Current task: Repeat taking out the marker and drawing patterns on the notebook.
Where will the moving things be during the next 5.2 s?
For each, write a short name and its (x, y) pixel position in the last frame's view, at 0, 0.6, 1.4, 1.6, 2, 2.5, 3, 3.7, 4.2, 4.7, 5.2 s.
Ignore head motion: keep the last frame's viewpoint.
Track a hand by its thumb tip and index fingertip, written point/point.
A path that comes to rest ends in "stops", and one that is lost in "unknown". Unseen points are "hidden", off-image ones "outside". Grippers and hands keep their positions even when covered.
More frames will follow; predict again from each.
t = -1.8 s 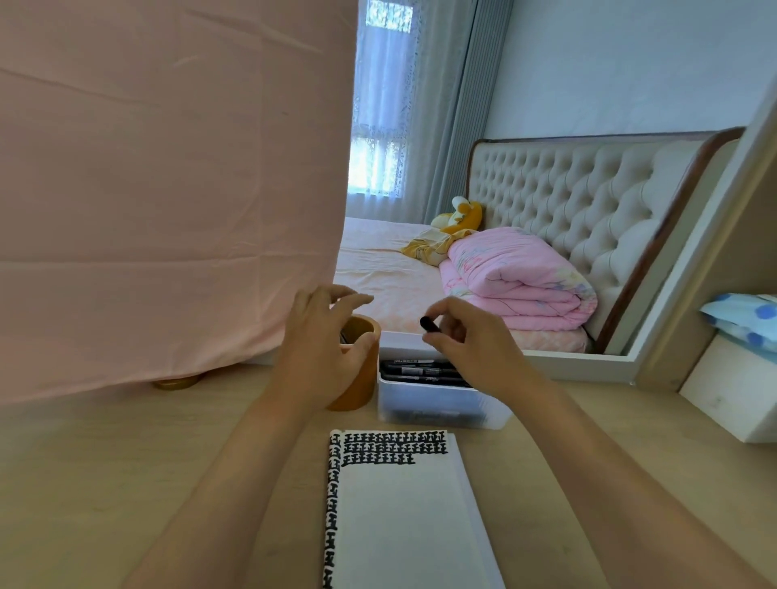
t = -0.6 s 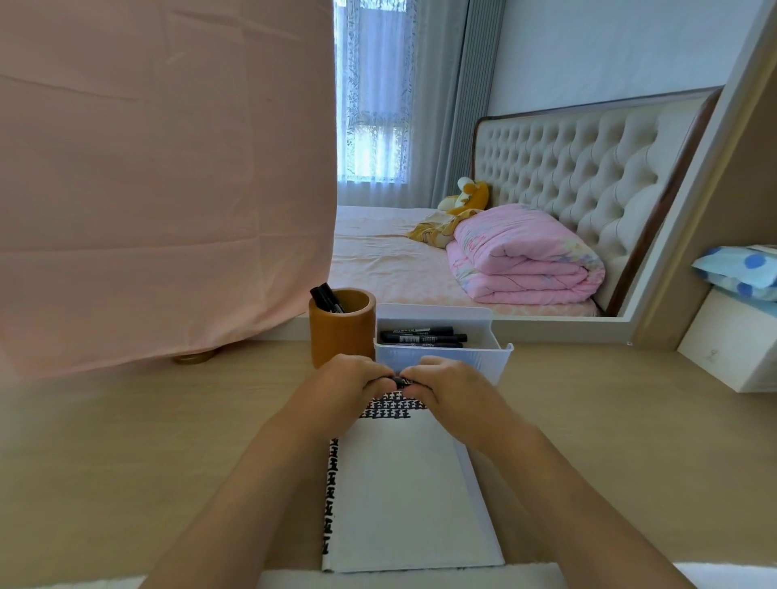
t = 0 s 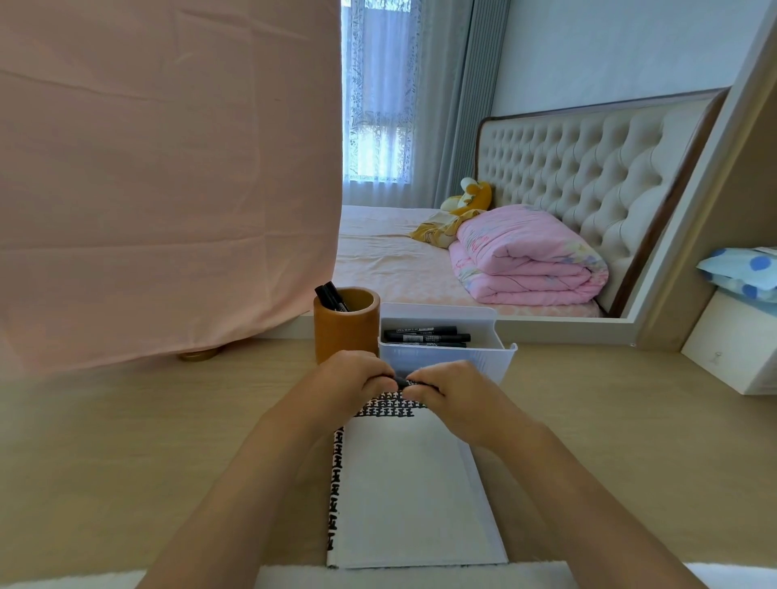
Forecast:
black marker: (406, 383) (417, 376) (469, 384) (462, 391) (459, 394) (461, 397) (462, 396) (468, 391) (433, 375) (397, 377) (412, 375)
black marker cap: hidden (319, 383) hidden hidden hidden hidden hidden hidden (326, 399) (316, 374) (366, 367)
left hand: (396, 377)/(397, 383) (331, 382)/(333, 373) (403, 412)/(394, 376) (408, 416)/(397, 374) (407, 418)/(396, 376) (407, 417)/(396, 377) (407, 417)/(396, 376) (406, 416)/(396, 376) (322, 366)/(336, 354) (316, 378)/(332, 368) (372, 369)/(382, 360)
right hand: (399, 384)/(401, 394) (423, 376)/(404, 349) (440, 388)/(429, 385) (425, 396)/(431, 401) (423, 400)/(438, 405) (423, 401)/(438, 406) (425, 401)/(438, 405) (430, 400)/(442, 404) (420, 382)/(395, 366) (400, 389)/(401, 377) (412, 373)/(404, 360)

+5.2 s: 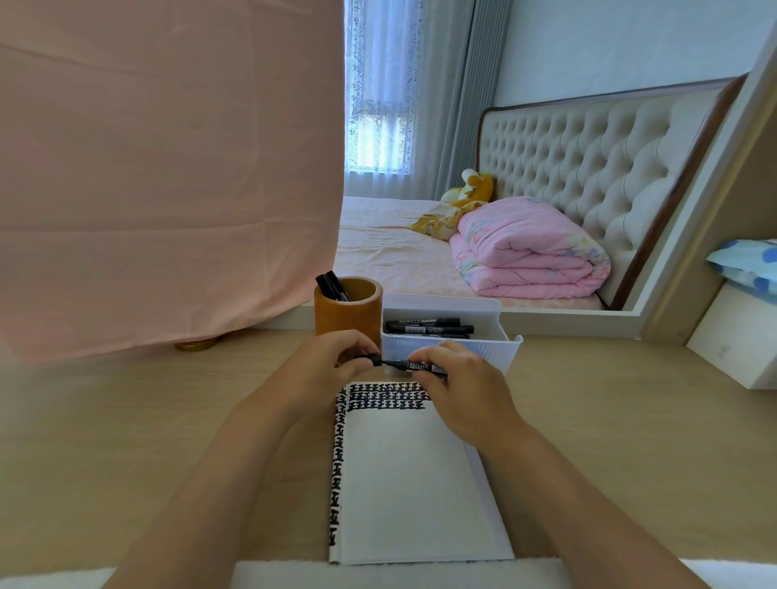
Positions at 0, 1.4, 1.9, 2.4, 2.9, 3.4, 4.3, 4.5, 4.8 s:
black marker: (415, 367) (401, 328) (369, 252) (341, 279) hidden hidden hidden hidden hidden
black marker: hidden hidden hidden hidden hidden (402, 332) (427, 319) (429, 341) (416, 366)
left hand: (374, 361)/(385, 352) (344, 302)/(353, 287) (324, 284)/(326, 258) (332, 279)/(340, 243) (366, 298)/(349, 256) (369, 311)/(350, 255) (408, 315)/(418, 285) (396, 341)/(406, 326) (409, 370)/(412, 356)
right hand: (415, 365)/(408, 352) (405, 341)/(398, 337) (370, 249)/(365, 238) (344, 294)/(345, 296) (422, 319)/(408, 317) (396, 331)/(400, 333) (444, 330)/(442, 317) (447, 350)/(451, 341) (424, 368)/(414, 350)

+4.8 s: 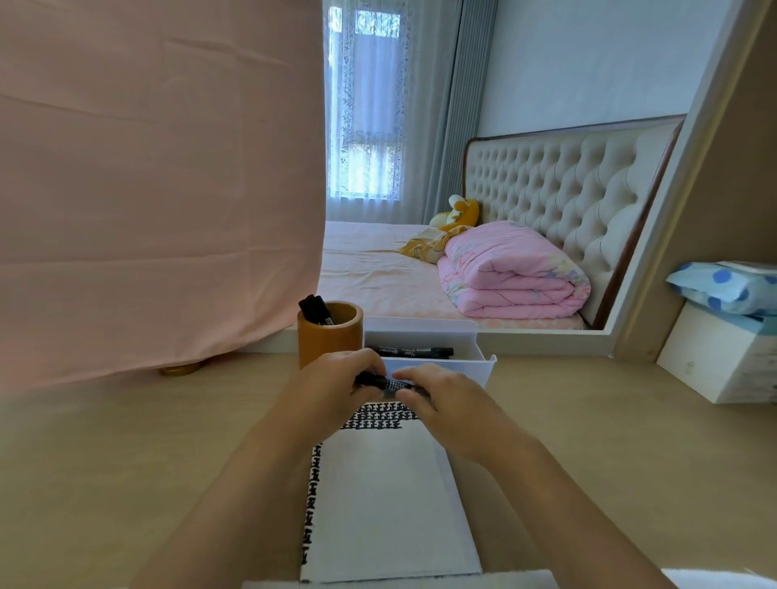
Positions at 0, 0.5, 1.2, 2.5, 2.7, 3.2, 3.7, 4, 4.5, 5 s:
black marker: (391, 385) (395, 395) (409, 386) (447, 401) (447, 404) (444, 409) (450, 406) (447, 408) (451, 406) (430, 386)
black marker cap: hidden hidden (326, 376) (300, 402) stops
left hand: (384, 389)/(386, 375) (387, 394)/(388, 393) (340, 376)/(349, 377) (392, 431)/(382, 385) (393, 431)/(384, 385) (392, 432)/(384, 386) (393, 431)/(384, 386) (393, 431)/(384, 387) (393, 430)/(384, 386) (331, 377)/(343, 366)
right hand: (397, 387)/(390, 370) (399, 397)/(398, 395) (411, 387)/(403, 387) (412, 409)/(419, 416) (414, 413)/(424, 418) (411, 415)/(424, 418) (415, 415)/(425, 418) (412, 413)/(423, 417) (418, 417)/(429, 419) (417, 389)/(394, 374)

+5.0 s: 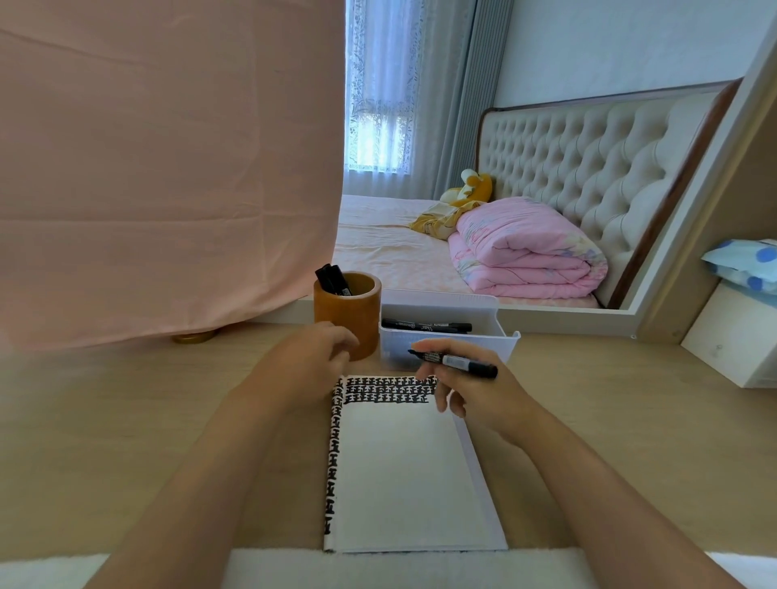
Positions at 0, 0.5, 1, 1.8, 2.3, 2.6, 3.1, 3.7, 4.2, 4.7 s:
black marker: (454, 362) (408, 371) (427, 368) (411, 364) (403, 340) (410, 268) (353, 265) hidden hidden hidden
black marker: hidden hidden hidden hidden hidden hidden hidden (421, 322) (409, 304) (459, 317)
black marker cap: (319, 368) (321, 363) (374, 360) hidden hidden hidden hidden hidden hidden hidden
left hand: (350, 350)/(361, 339) (324, 365)/(332, 358) (376, 364)/(385, 354) (399, 356)/(408, 364) (367, 310)/(372, 296) (323, 262)/(324, 241) (325, 277)/(332, 252) (365, 289)/(356, 260) (368, 304)/(353, 251) (421, 306)/(440, 271)
right hand: (439, 365)/(416, 348) (417, 386)/(418, 377) (425, 371)/(418, 357) (414, 361)/(405, 364) (413, 352)/(404, 344) (406, 263)/(402, 253) (346, 268)/(345, 266) (425, 315)/(413, 316) (426, 306)/(419, 303) (454, 327)/(449, 312)

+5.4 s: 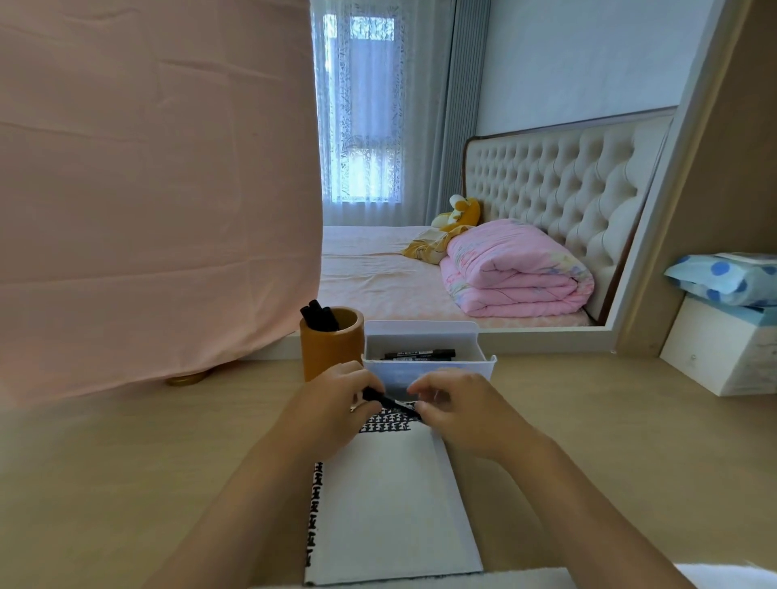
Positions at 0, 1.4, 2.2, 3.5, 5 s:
black marker: (393, 403) (399, 405) (409, 383) (453, 406) (461, 403)
left hand: (384, 402)/(387, 391) (391, 400)/(389, 405) (317, 396)/(320, 394) (402, 433)/(386, 393) (404, 433)/(386, 393)
right hand: (418, 402)/(408, 394) (398, 404)/(398, 403) (427, 388)/(401, 391) (417, 413)/(430, 419) (424, 414)/(436, 420)

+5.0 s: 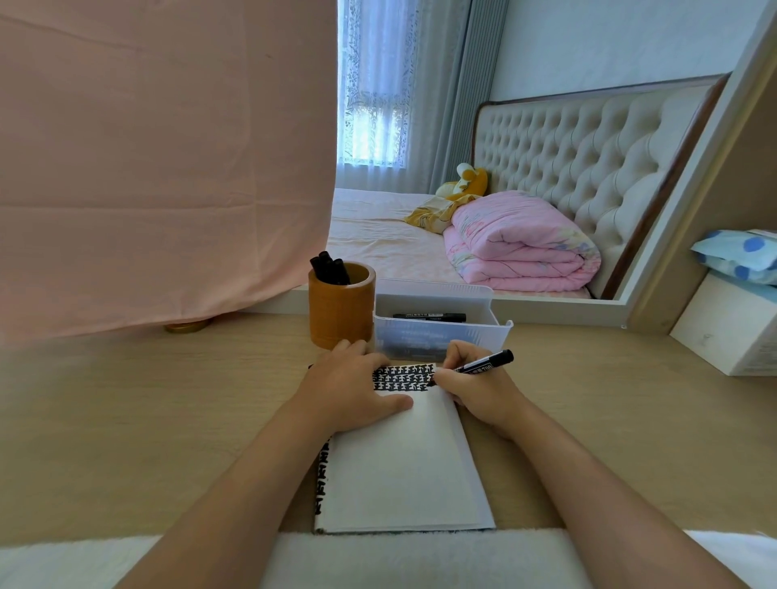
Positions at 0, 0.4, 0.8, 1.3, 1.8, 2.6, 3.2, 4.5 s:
black marker: (476, 366) (462, 349) (436, 366) (408, 355) (414, 353) (404, 349) (403, 259) hidden
black marker: (430, 317) (430, 317) (430, 317) (430, 317) (430, 317) (430, 317) hidden (415, 322)
black marker cap: hidden hidden (318, 358) (346, 340) (373, 349) hidden hidden hidden
left hand: (416, 392)/(396, 352) (373, 342)/(377, 325) (330, 356)/(335, 350) (351, 349)/(358, 330) (378, 354)/(389, 344) (391, 340)/(396, 351) (318, 252)/(327, 234) (358, 274)/(347, 231)
right hand: (436, 375)/(449, 382) (427, 351)/(424, 347) (424, 366)/(388, 347) (408, 366)/(407, 344) (414, 357)/(408, 342) (407, 351)/(400, 352) (400, 258)/(399, 249) (409, 314)/(395, 319)

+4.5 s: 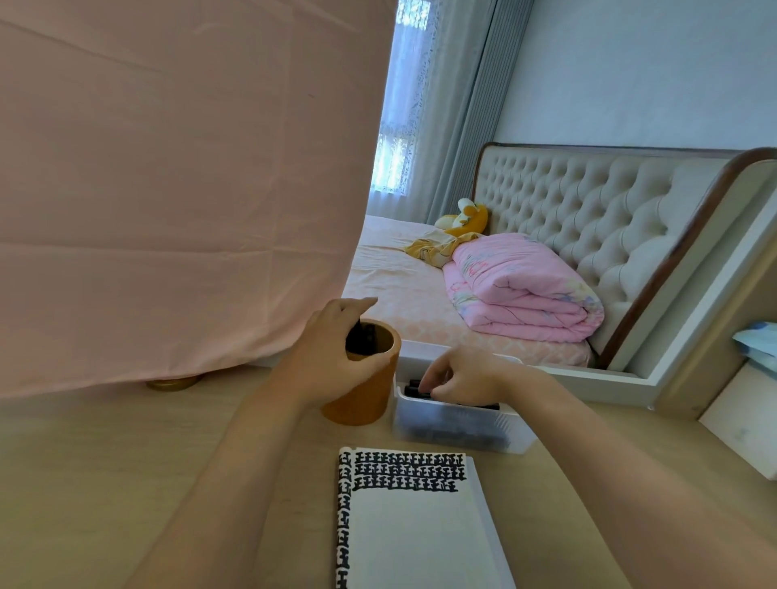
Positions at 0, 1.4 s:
black marker: (437, 395) (474, 422)
left hand: (388, 347)/(377, 293) (441, 427)/(451, 413)
right hand: (435, 389)/(418, 393) (482, 430)/(481, 416)

